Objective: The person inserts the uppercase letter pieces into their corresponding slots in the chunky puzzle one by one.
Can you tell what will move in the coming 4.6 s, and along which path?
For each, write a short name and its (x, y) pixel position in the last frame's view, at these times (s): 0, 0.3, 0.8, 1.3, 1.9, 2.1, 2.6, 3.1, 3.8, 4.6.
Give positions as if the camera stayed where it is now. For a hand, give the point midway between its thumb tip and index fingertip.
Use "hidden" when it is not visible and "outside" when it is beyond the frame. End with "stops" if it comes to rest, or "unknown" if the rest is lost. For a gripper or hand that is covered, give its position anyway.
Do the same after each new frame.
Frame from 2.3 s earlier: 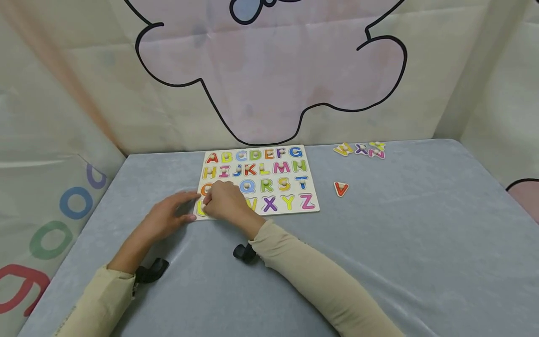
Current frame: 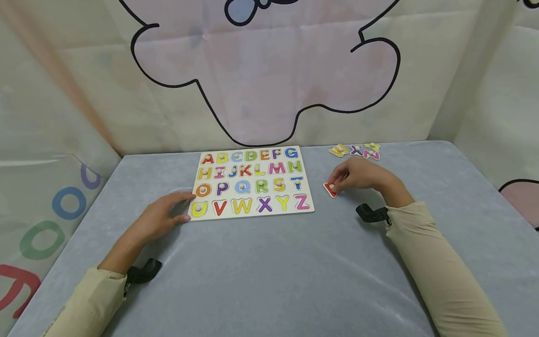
red letter V piece: (331, 189) (331, 189) (330, 188) (318, 184) (274, 191) (262, 193) (234, 207) (219, 206) stops
right hand: (337, 189) (336, 189) (335, 189) (324, 184) (277, 191) (265, 194) (236, 205) (223, 207) (267, 173) (345, 146)

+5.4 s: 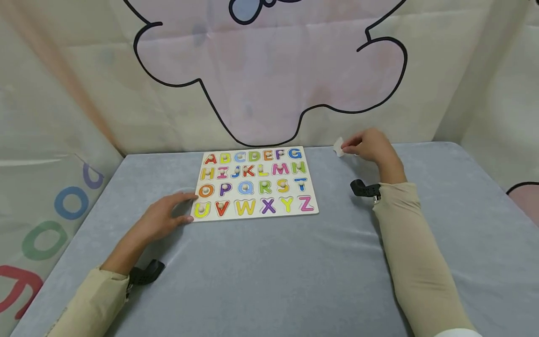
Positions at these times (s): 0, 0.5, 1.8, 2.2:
yellow letter W piece: (339, 147) (339, 146) (328, 161) hidden
right hand: (348, 149) (344, 148) (333, 160) unknown

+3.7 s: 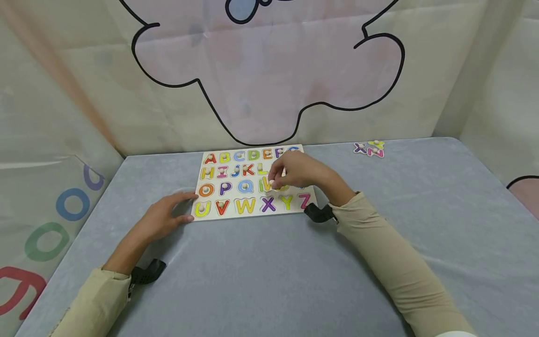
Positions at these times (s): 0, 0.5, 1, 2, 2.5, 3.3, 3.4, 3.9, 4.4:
yellow letter W piece: (270, 184) (246, 206) stops
purple letter X piece: (360, 148) (360, 148) (360, 148) (359, 147) (359, 147) (338, 146) (331, 149) (318, 162) (312, 162)
right hand: (276, 186) (252, 207) (248, 207) (347, 139) (365, 146) (343, 145) (336, 148) (322, 161) (317, 162)

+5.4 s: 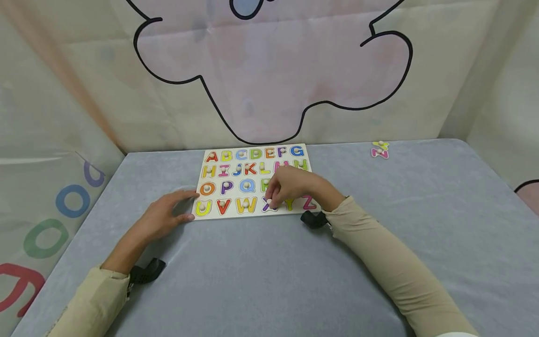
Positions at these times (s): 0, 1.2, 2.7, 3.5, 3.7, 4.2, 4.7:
yellow letter Y piece: (381, 144) hidden (325, 163) (324, 167) (324, 167) (321, 167) (298, 183)

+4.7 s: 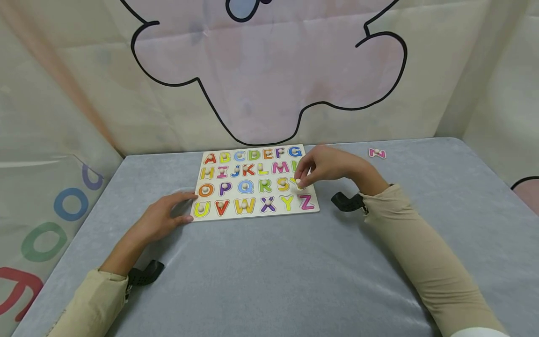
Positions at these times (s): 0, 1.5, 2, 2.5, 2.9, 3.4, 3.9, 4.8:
yellow letter Y piece: (296, 183) (286, 202) stops
pink letter Z piece: (377, 154) (377, 154) (374, 153) (371, 152) (350, 153) (330, 165) (328, 168) (324, 173)
right hand: (302, 185) (360, 144) (381, 150) (376, 152) (355, 152) (335, 164) (333, 167) (329, 176)

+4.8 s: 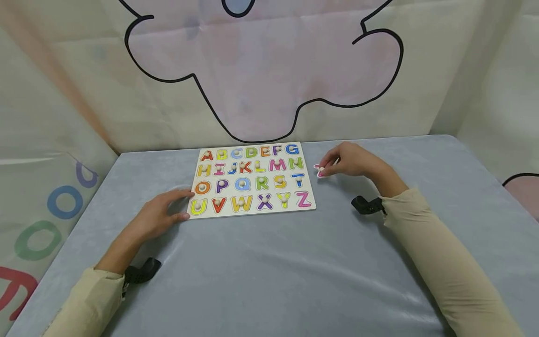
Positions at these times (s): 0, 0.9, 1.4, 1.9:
pink letter Z piece: (321, 170) (303, 199) stops
right hand: (326, 174) (306, 203) (328, 176) (372, 151)

